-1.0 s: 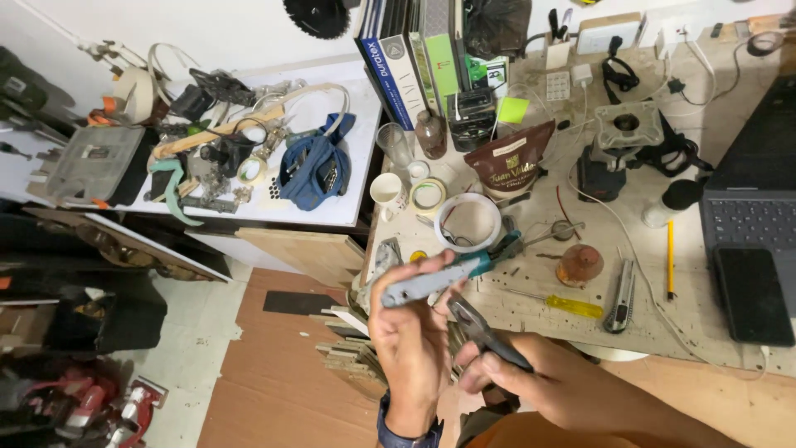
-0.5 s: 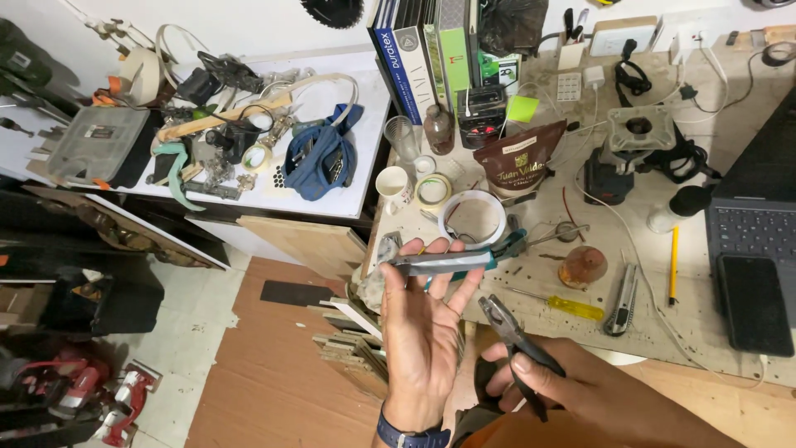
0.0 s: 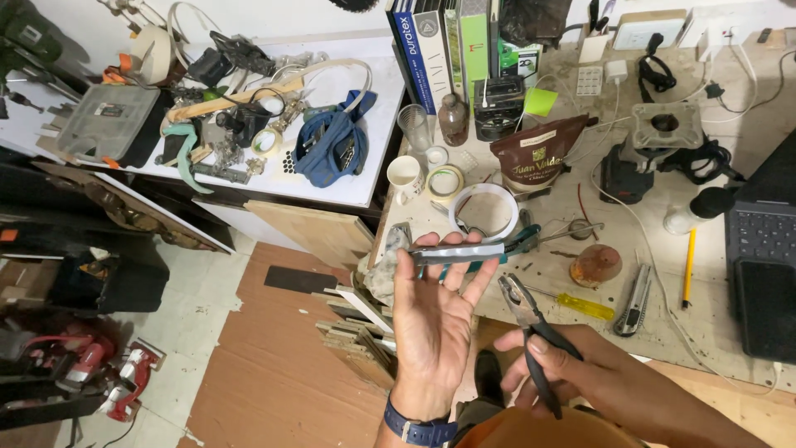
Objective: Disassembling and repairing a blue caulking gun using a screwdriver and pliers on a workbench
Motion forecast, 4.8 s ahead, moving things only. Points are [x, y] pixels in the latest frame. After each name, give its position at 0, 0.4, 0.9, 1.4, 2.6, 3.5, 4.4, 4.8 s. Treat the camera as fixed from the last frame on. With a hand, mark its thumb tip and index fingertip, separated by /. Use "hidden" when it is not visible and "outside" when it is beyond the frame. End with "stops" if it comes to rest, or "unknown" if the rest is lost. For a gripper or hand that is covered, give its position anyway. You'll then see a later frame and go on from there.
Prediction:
gray metal trigger handle: [456, 253] [459, 249] [453, 292] [465, 306] [469, 306] [493, 298] [495, 295] [500, 311]
black-handled pliers: [536, 333] [532, 337] [534, 326] [582, 333] [563, 338] [552, 319] [547, 302] [545, 312]
left hand: [401, 254]/[433, 245] [405, 247]/[434, 245] [407, 256]/[435, 254] [469, 302]/[450, 245] [479, 314]/[477, 266] [496, 318]/[503, 276] [505, 306]/[506, 287] [492, 312]/[517, 288]
right hand: [533, 340]/[498, 348] [530, 337]/[497, 366] [524, 332]/[511, 354] [571, 340]/[574, 369] [555, 354]/[586, 371] [552, 340]/[578, 328] [532, 327]/[567, 296] [558, 312]/[561, 301]

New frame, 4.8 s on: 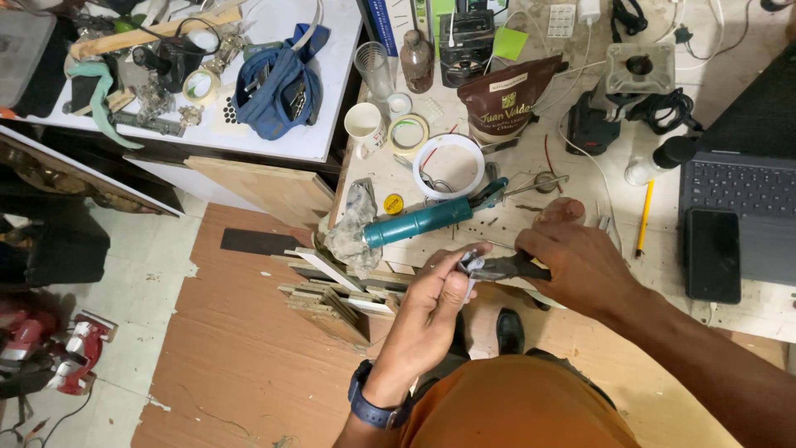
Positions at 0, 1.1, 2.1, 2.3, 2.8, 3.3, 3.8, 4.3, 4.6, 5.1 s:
gray metal trigger handle: [470, 271] [469, 315] [457, 311] [468, 314] [479, 323] [499, 319] [423, 291] [423, 286] [454, 294] [458, 316]
black-handled pliers: [512, 268] [533, 295] [551, 340] [551, 353] [565, 353] [579, 357] [562, 363] [552, 368] [580, 348] [555, 359]
left hand: [462, 274]/[488, 246] [462, 315]/[491, 289] [444, 321]/[481, 298] [457, 320]/[489, 301] [486, 331]/[499, 303] [495, 318]/[494, 295] [485, 304]/[500, 295] [472, 313]/[482, 314] [459, 305]/[465, 281] [446, 322]/[477, 304]
right hand: [525, 268]/[529, 256] [558, 251]/[526, 246] [550, 347]/[522, 362] [558, 367]/[520, 376] [576, 364]/[543, 387] [581, 366]/[548, 382] [561, 366]/[561, 415] [547, 379]/[562, 425] [579, 361]/[546, 376] [563, 374]/[536, 405]

